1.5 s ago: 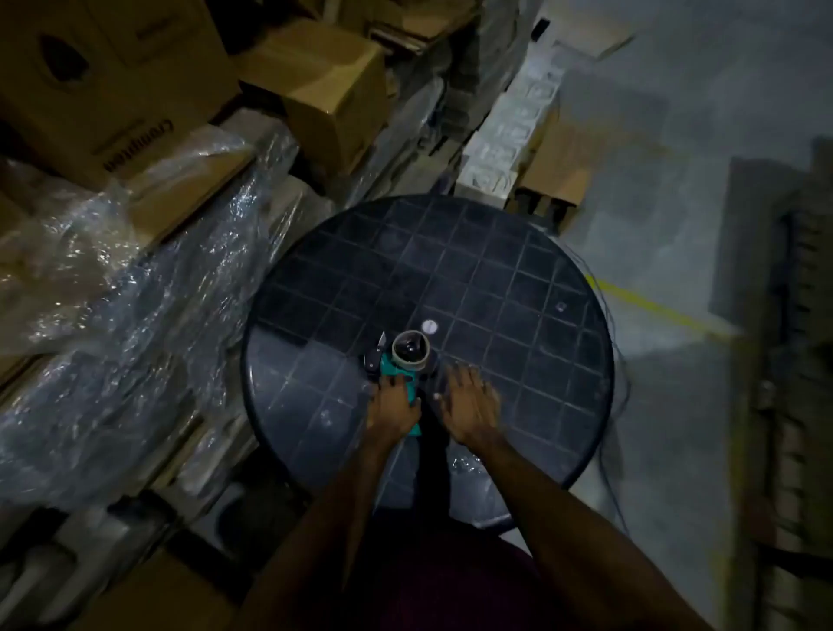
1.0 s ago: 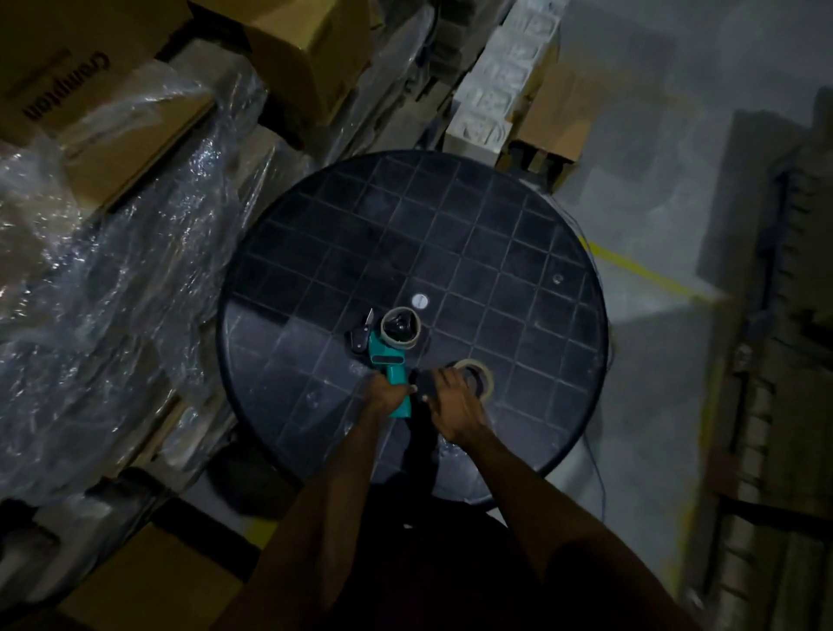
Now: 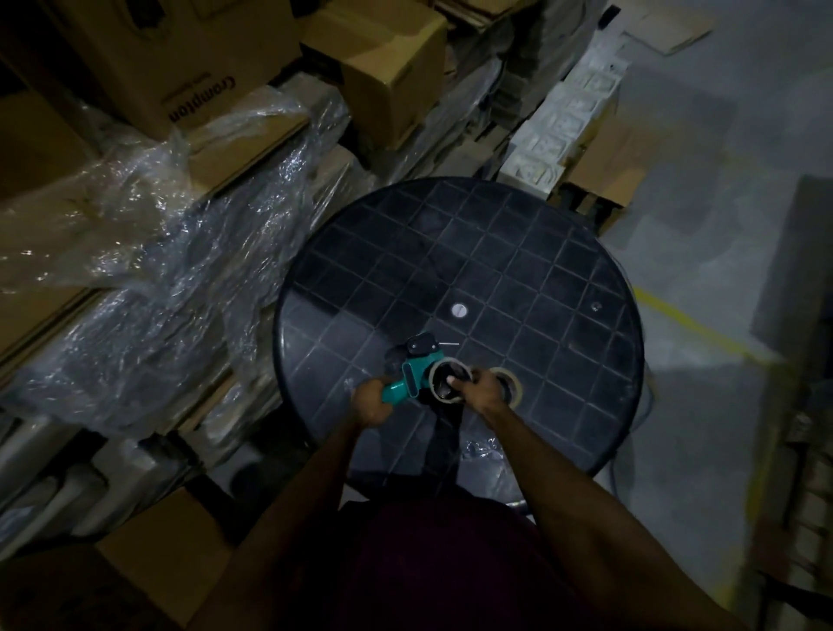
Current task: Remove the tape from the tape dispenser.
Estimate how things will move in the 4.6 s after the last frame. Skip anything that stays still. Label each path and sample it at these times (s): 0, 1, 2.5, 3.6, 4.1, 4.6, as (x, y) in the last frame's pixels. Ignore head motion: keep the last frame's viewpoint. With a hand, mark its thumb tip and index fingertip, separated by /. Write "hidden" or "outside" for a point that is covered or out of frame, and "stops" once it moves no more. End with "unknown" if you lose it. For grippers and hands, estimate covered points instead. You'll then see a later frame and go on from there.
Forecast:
teal and black tape dispenser: (416, 373) (442, 427) (409, 388) (403, 374) (401, 378) (421, 420)
thin, nearly empty tape roll: (450, 380) (451, 383) (443, 385) (438, 392) (440, 392) (446, 397)
left hand: (390, 407)/(393, 393) (439, 394)/(430, 396) (431, 386)/(439, 388) (424, 383)/(429, 386) (427, 390)/(429, 389) (394, 404)/(381, 403)
right hand: (450, 383)/(455, 383) (448, 388)/(458, 392) (449, 385)/(448, 386) (444, 397)/(441, 387) (447, 398)/(450, 386) (459, 402)/(461, 391)

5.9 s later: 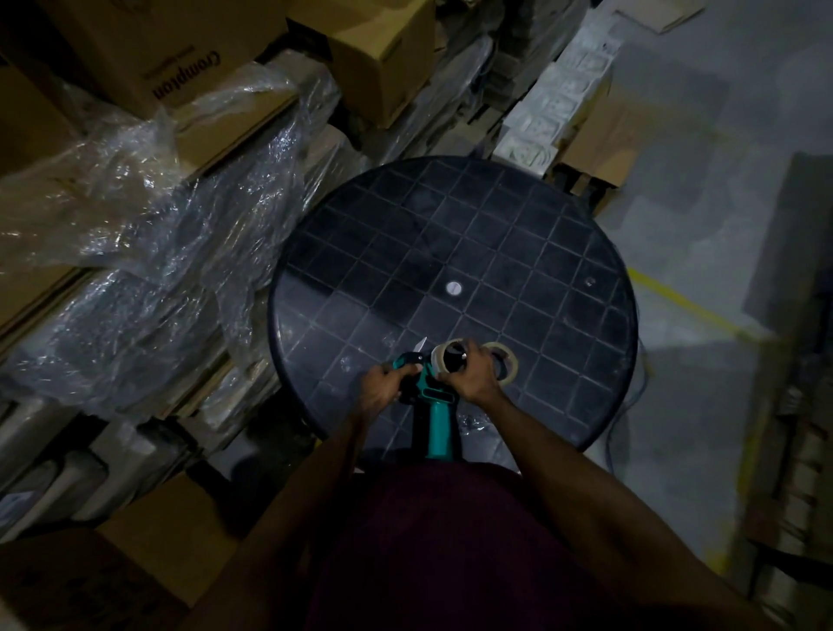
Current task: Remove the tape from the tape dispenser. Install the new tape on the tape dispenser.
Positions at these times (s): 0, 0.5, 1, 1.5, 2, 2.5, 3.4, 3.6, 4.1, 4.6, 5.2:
teal and black tape dispenser: (432, 388) (429, 385) (425, 378) (416, 363) (431, 361) (430, 356) (435, 385) (435, 385) (417, 356) (413, 350) (411, 348)
thin, nearly empty tape roll: (453, 358) (453, 359) (455, 357) (478, 349) (480, 347) (474, 342) (436, 339) (408, 340) (357, 346) stops
left hand: (418, 368)/(411, 375) (417, 359)/(412, 370) (420, 356)/(413, 366) (398, 348)/(398, 353) (416, 349)/(409, 353) (398, 344)/(401, 340) (423, 354)/(426, 350) (398, 357)/(402, 356) (353, 364)/(354, 367) unknown
right hand: (435, 379)/(459, 349) (435, 378)/(459, 347) (439, 372)/(463, 345) (461, 364)/(484, 340) (461, 361)/(495, 335) (454, 359)/(481, 328) (427, 362)/(454, 321) (421, 365)/(440, 329) (425, 382)/(429, 364) (434, 380)/(433, 368) (417, 376)/(426, 373)

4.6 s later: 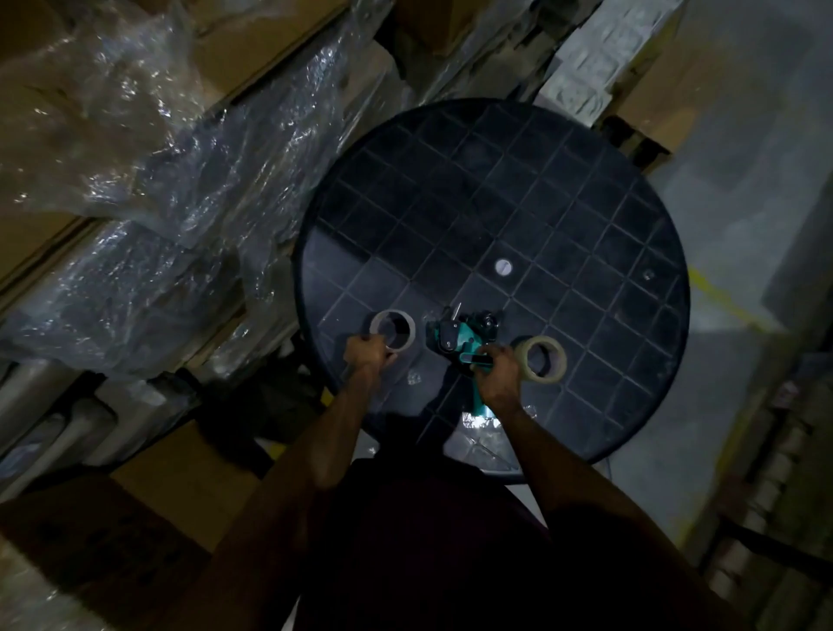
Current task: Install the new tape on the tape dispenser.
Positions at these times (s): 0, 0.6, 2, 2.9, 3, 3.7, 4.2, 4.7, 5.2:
teal and black tape dispenser: (470, 347) (476, 350) (580, 383) (733, 583) stops
full yellowish clear tape roll: (541, 359) (541, 359) (532, 354) (513, 355) (511, 358) (514, 375) (508, 358) (505, 354) (493, 354)
right hand: (479, 373)/(479, 359) (462, 368)/(471, 364) (546, 381)/(538, 365) (497, 381)/(533, 334) (496, 385)/(527, 340) (497, 402)/(521, 357) (512, 392)/(527, 344) (518, 349)/(511, 361) (502, 364)/(500, 353)

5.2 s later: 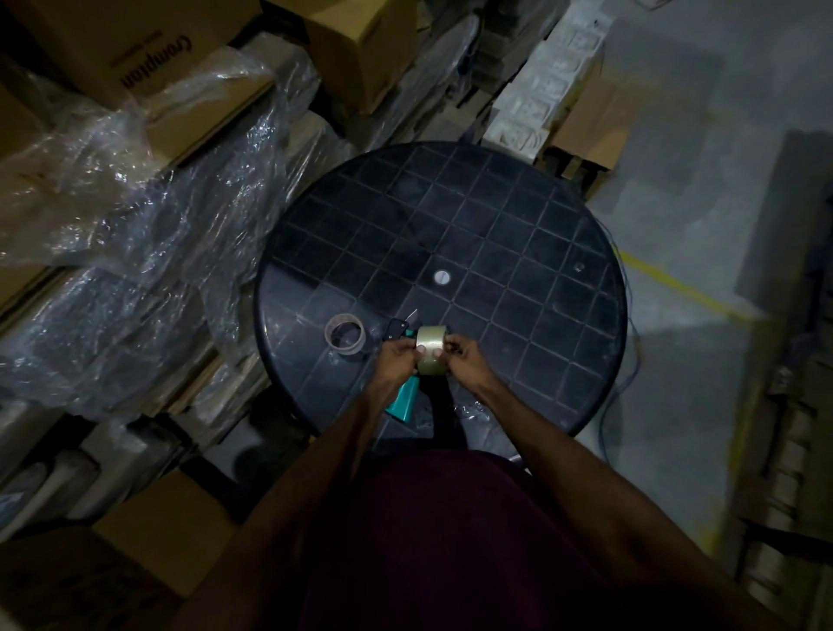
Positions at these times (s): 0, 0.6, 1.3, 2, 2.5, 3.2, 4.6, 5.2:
teal and black tape dispenser: (407, 367) (407, 367) (407, 367) (407, 367) (407, 367) (407, 367) (381, 275) (390, 285)
full yellowish clear tape roll: (431, 350) (426, 352) (436, 359) (440, 364) (434, 352) (440, 330) (434, 337) (436, 330)
left hand: (424, 355)/(428, 349) (410, 344)/(415, 348) (419, 349)/(419, 349) (420, 354)/(421, 354) (412, 353)/(412, 349) (409, 345)/(414, 346) (418, 342)/(411, 351) (419, 335)/(414, 353)
right hand: (436, 357)/(434, 347) (427, 361)/(429, 345) (432, 364)/(435, 353) (438, 364)/(438, 355) (437, 364)/(434, 346) (440, 353)/(432, 345) (456, 336)/(440, 320) (453, 321)/(446, 313)

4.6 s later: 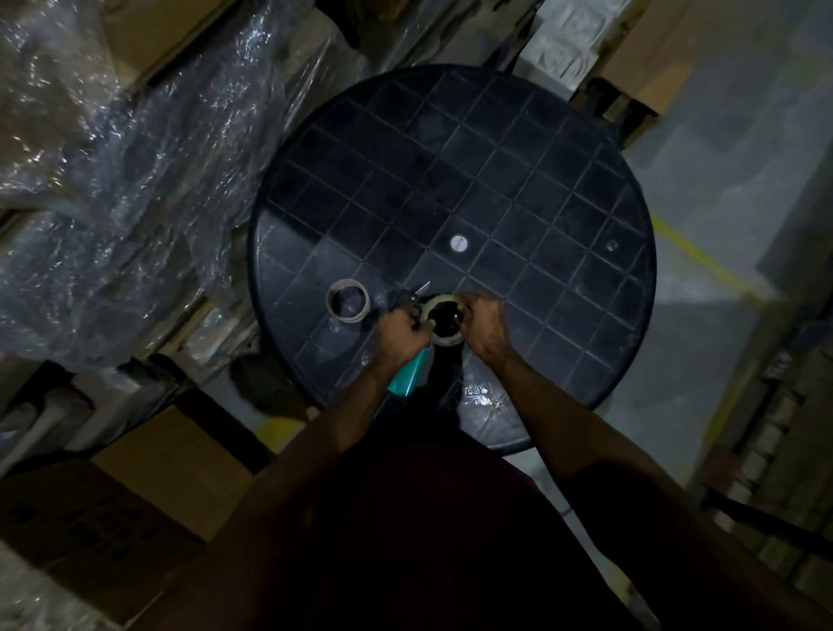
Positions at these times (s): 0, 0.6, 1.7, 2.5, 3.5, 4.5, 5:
teal and black tape dispenser: (415, 354) (419, 355) (421, 345) (422, 346) (425, 345) (426, 345) (415, 315)
left hand: (428, 324)/(419, 330) (429, 314)/(422, 332) (426, 314)/(421, 322) (431, 311)/(428, 318) (430, 320)/(419, 330) (433, 322)/(418, 324) (427, 336)/(425, 313)
right hand: (469, 319)/(454, 299) (468, 302)/(461, 292) (464, 304)/(456, 300) (471, 310)/(464, 313) (465, 311)/(460, 308) (460, 313)/(458, 309) (443, 339)/(459, 303)

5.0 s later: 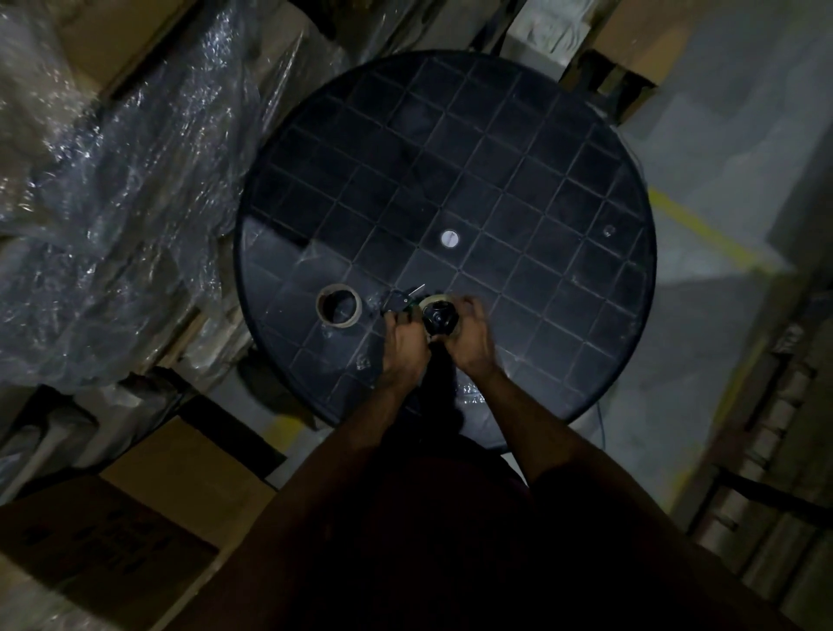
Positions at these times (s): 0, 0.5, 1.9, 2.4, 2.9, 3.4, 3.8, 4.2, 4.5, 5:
teal and black tape dispenser: (407, 317) (408, 310) (407, 336) (407, 336) (418, 346) (423, 346) (430, 351) (439, 356) stops
full yellowish clear tape roll: (440, 316) (436, 314) (440, 323) (440, 323) (445, 321) (449, 320) (454, 327) (461, 332) (465, 331) (470, 332)
left hand: (420, 339)/(417, 315) (418, 329)/(421, 322) (404, 385)/(393, 363) (398, 384)/(391, 355) (426, 389)/(411, 370) (424, 390)/(421, 380) (401, 366)/(409, 372) (407, 361)/(404, 339) (411, 353)/(410, 338) (405, 351)/(409, 349)
right hand: (437, 340)/(452, 302) (448, 333)/(444, 294) (435, 364)/(438, 324) (441, 366)/(449, 329) (446, 356)/(441, 328) (424, 361)/(447, 327) (425, 363)/(453, 333) (442, 366)/(455, 342) (429, 371)/(450, 343) (435, 368)/(446, 350)

